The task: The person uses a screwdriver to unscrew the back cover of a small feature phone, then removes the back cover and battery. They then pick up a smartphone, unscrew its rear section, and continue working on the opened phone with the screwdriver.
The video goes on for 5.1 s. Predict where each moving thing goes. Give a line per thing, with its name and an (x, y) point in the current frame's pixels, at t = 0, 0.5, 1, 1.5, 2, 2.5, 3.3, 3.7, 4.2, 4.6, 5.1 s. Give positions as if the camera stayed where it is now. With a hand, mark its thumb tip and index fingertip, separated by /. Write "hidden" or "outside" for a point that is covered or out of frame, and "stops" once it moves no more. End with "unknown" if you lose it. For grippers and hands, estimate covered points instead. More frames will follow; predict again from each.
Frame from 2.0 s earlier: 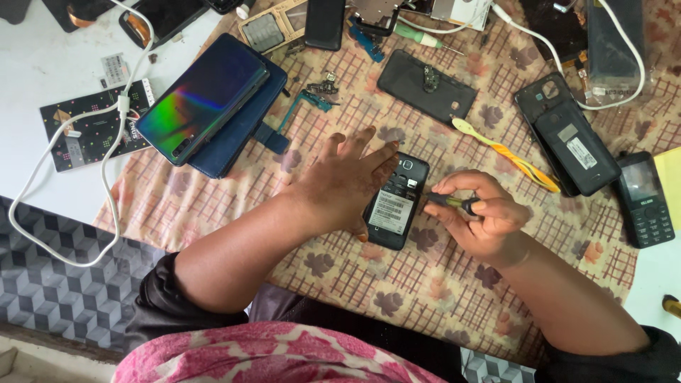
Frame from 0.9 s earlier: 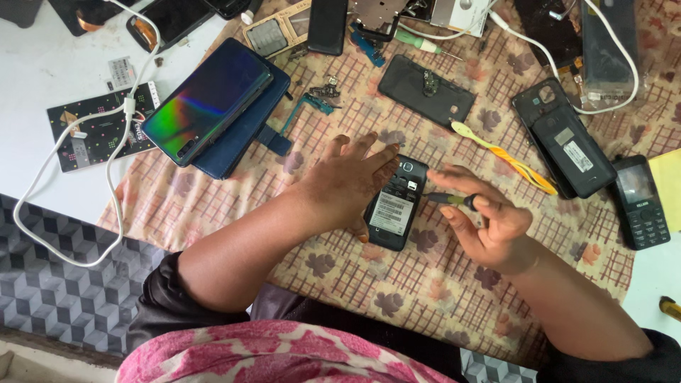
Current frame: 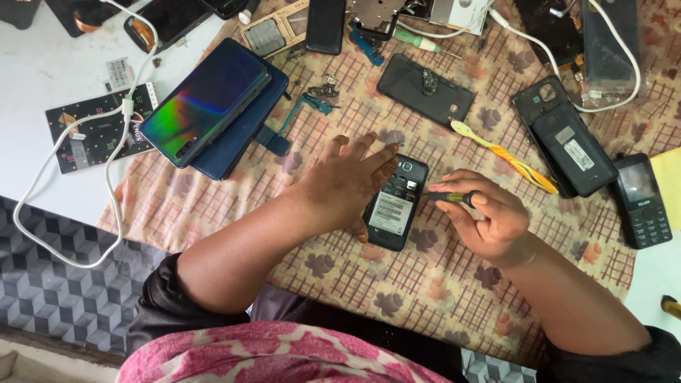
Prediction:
black and yellow-green screwdriver: (450, 197) (447, 206) (453, 200) (450, 199) (446, 216) (434, 146) (410, 139) (409, 140) (421, 138) (458, 136) (444, 163)
left hand: (358, 243)/(393, 162) (358, 244)/(392, 162) (357, 243)/(394, 163) (357, 244)/(391, 164) (374, 262)/(367, 222) (379, 244)/(378, 223) (377, 254)/(377, 236) (375, 254)/(376, 234) (368, 254)/(375, 230) (359, 229)/(373, 175) (365, 253)/(396, 151)
right hand: (444, 206)/(479, 192) (430, 217)/(472, 209) (451, 211)/(477, 193) (442, 205)/(466, 189) (457, 229)/(459, 227) (431, 162)/(472, 130) (406, 152)/(443, 121) (406, 152)/(444, 122) (417, 152)/(458, 124) (453, 149)/(501, 123) (444, 170)/(483, 139)

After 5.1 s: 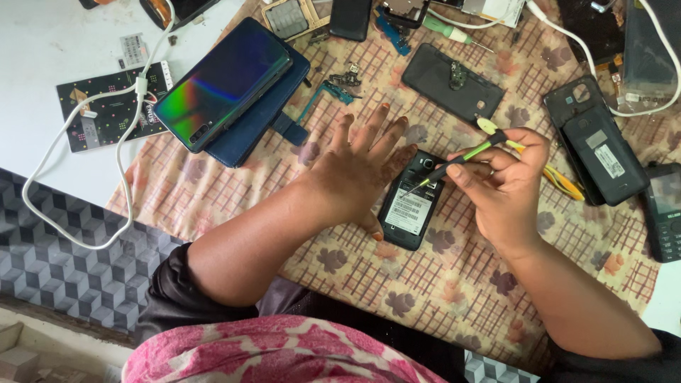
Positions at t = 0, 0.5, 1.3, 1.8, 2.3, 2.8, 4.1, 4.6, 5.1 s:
black and yellow-green screwdriver: (459, 161) (453, 164) (451, 165) (450, 165) (454, 168) (452, 170) (421, 210) (420, 214) (423, 217)
right hand: (458, 168)/(502, 138) (448, 172)/(488, 141) (444, 172)/(487, 142) (444, 174)/(486, 144) (448, 179)/(495, 147) (443, 183)/(492, 152) (413, 214)/(426, 205) (405, 230)/(435, 219) (404, 229)/(440, 218)

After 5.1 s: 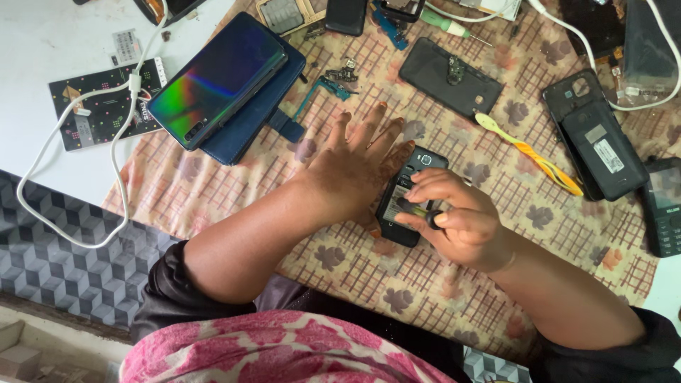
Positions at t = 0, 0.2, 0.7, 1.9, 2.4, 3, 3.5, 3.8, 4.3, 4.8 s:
black and yellow-green screwdriver: (421, 213) (417, 201) (420, 204) (412, 204) (417, 199) (438, 147) (430, 144) (427, 143) (432, 135) (476, 168)
left hand: (371, 249)/(407, 142) (371, 247)/(406, 142) (372, 247)/(410, 144) (369, 245)/(405, 143) (367, 241)/(405, 142) (382, 115)/(389, 68) (384, 117)/(394, 75) (384, 119)/(394, 76) (377, 118)/(393, 79) (368, 210)/(410, 135)
right hand: (403, 225)/(438, 214) (415, 211)/(432, 201) (412, 215)/(436, 206) (410, 211)/(419, 205) (412, 207)/(428, 195) (432, 158)/(479, 150) (426, 154)/(468, 146) (422, 154)/(465, 144) (430, 146)/(475, 138) (474, 178)/(533, 164)

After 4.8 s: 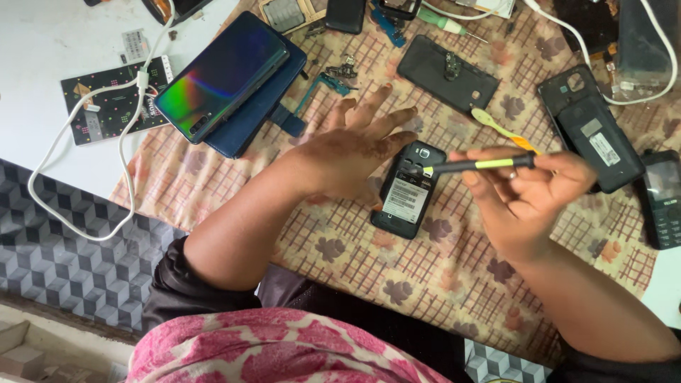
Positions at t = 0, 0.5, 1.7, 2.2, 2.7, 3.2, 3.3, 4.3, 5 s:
black and yellow-green screwdriver: (476, 165) (442, 207) (428, 224) (427, 228) (425, 234) (423, 236) (423, 236) (420, 252) (419, 253)
left hand: (369, 209)/(411, 135) (376, 214)/(416, 147) stops
right hand: (473, 175)/(531, 161) (446, 221)/(492, 202) (431, 237)/(470, 225) (429, 240)/(471, 229) (425, 246)/(467, 240) (424, 249)/(460, 244) (424, 248)/(460, 244) (444, 277)/(451, 269) (440, 272)/(449, 273)

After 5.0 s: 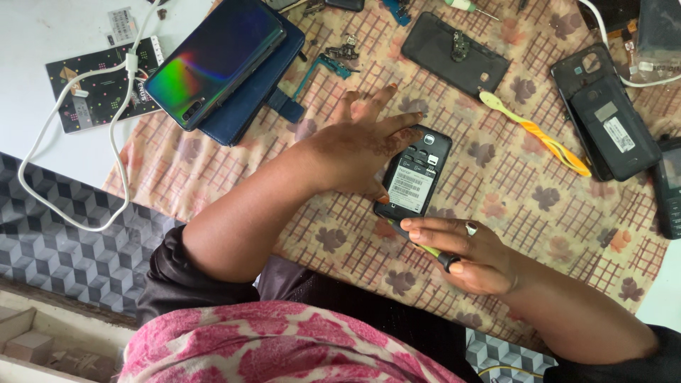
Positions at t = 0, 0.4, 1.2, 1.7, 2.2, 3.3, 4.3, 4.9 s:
black and yellow-green screwdriver: (421, 242) (426, 217) (432, 213) (426, 219) (415, 227) (407, 208) (414, 214) (409, 215)
left hand: (378, 207)/(420, 131) (380, 207)/(421, 133) (387, 202)/(429, 131) (386, 204)/(430, 130) (388, 206)/(428, 130) (382, 194)/(426, 124) stops
right hand: (443, 260)/(452, 262) (430, 230)/(464, 214) (433, 226)/(470, 208) (424, 230)/(460, 220) (404, 235)/(435, 233) (406, 225)/(423, 212) (410, 223)/(402, 209) (402, 223)/(416, 218)

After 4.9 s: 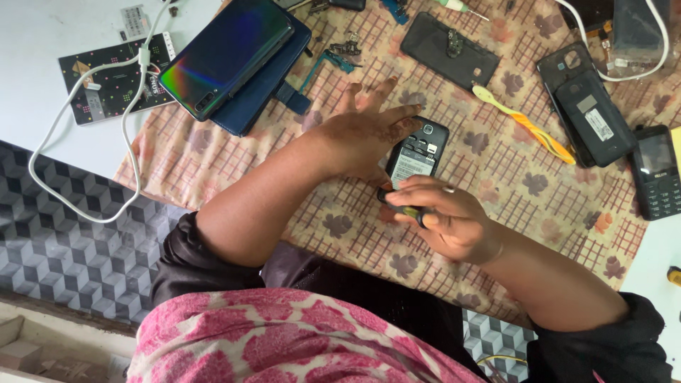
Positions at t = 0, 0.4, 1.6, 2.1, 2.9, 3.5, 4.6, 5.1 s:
black and yellow-green screwdriver: (406, 209) (404, 218) (401, 211) (400, 214) (411, 197) (440, 123) (416, 103) (418, 101)
left hand: (382, 192)/(419, 122) (383, 196)/(420, 122) (380, 193)/(419, 124) (379, 193)/(416, 122) (380, 188)/(420, 121) (368, 88)/(396, 58) (361, 76)/(386, 53) (361, 76)/(385, 52)
right hand: (399, 217)/(414, 209) (409, 233)/(410, 226) (410, 220)/(388, 198) (404, 227)/(402, 216) (407, 207)/(410, 193) (427, 134)/(475, 117) (413, 116)/(448, 96) (412, 114)/(451, 93)

